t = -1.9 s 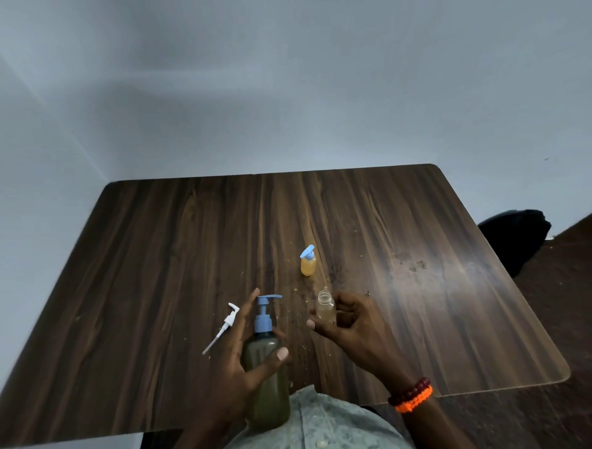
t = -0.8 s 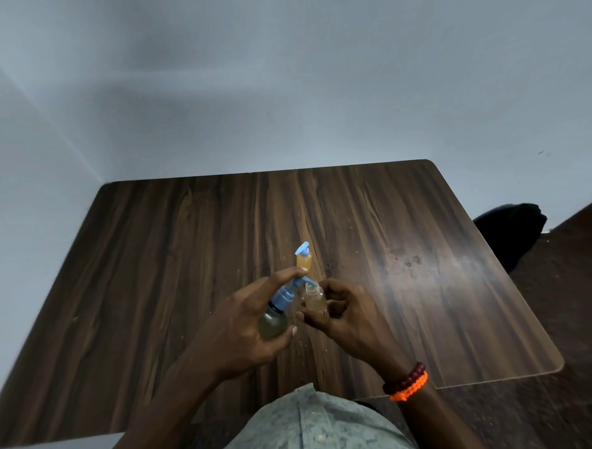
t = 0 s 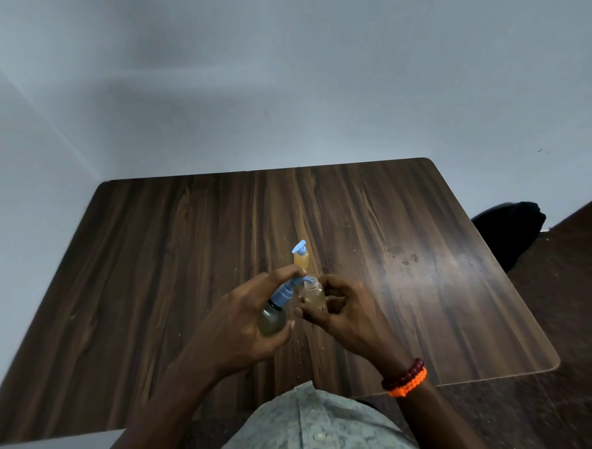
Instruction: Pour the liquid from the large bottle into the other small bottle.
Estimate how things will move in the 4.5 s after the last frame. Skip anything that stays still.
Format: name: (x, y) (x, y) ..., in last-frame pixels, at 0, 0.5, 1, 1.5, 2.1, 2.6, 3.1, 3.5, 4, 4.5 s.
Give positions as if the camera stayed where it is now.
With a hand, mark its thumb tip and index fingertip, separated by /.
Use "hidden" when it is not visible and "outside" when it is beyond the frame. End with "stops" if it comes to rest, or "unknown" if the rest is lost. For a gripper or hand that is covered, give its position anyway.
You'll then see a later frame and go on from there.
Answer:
left hand: (297, 325)/(302, 270) (299, 321)/(301, 266) (296, 322)/(299, 264) (292, 320)/(295, 267) (290, 319)/(293, 262) (290, 319)/(292, 267) (292, 318)/(293, 262) (293, 323)/(295, 264) stops

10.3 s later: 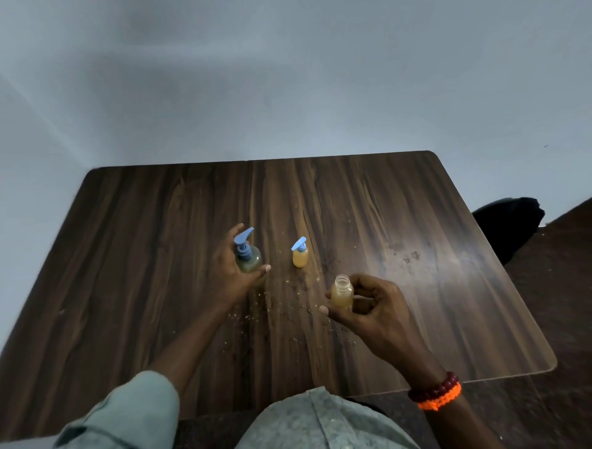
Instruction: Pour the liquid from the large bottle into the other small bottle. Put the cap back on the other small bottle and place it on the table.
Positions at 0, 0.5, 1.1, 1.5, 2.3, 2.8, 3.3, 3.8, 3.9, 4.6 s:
large green bottle with blue pump: (248, 257) (258, 266) (258, 259) stops
white pump cap with tube: hidden (221, 311) (222, 310) (222, 309) (334, 254) (352, 273) (348, 278) (340, 280) (340, 281) (340, 266)
left hand: (269, 272)/(245, 230) (266, 283)/(270, 255) (233, 305)/(230, 293) (225, 315)/(227, 314) (326, 263)/(321, 240) (351, 283)/(341, 256) (343, 288)/(322, 237) (338, 289)/(333, 253) (333, 289)/(336, 250) (341, 278)/(314, 228)
right hand: (325, 310)/(332, 292) (333, 310)/(342, 295) (326, 314)/(333, 298) (325, 322)/(331, 307) (327, 316)/(330, 296) (325, 308)/(327, 288) (326, 299)/(327, 280) (321, 304)/(321, 278) (321, 304)/(319, 277) (323, 297)/(320, 279)

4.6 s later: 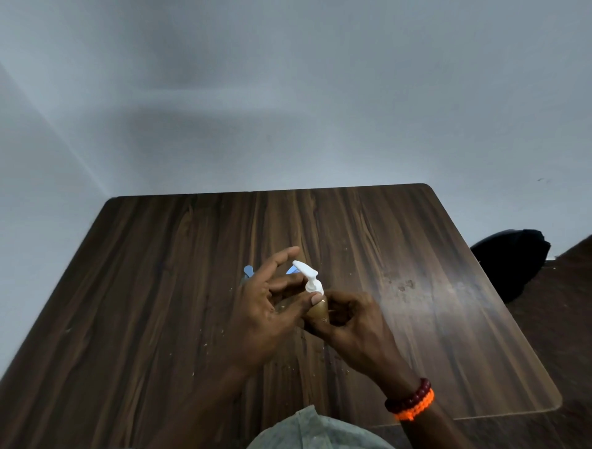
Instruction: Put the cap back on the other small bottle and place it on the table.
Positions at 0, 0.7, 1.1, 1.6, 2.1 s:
small clear bottle: (317, 308) (318, 302) (331, 301) (333, 275) (332, 275)
white pump cap with tube: (312, 281) (315, 277) (337, 293) (336, 269) (334, 270)
left hand: (319, 296)/(297, 250) (324, 294)/(296, 240) (347, 304)/(316, 255) (284, 320)/(266, 306) (270, 293)/(253, 290)
right hand: (305, 315)/(304, 298) (306, 311)/(314, 287) (331, 308)/(329, 300) (333, 270)/(333, 276) (329, 278)/(333, 268)

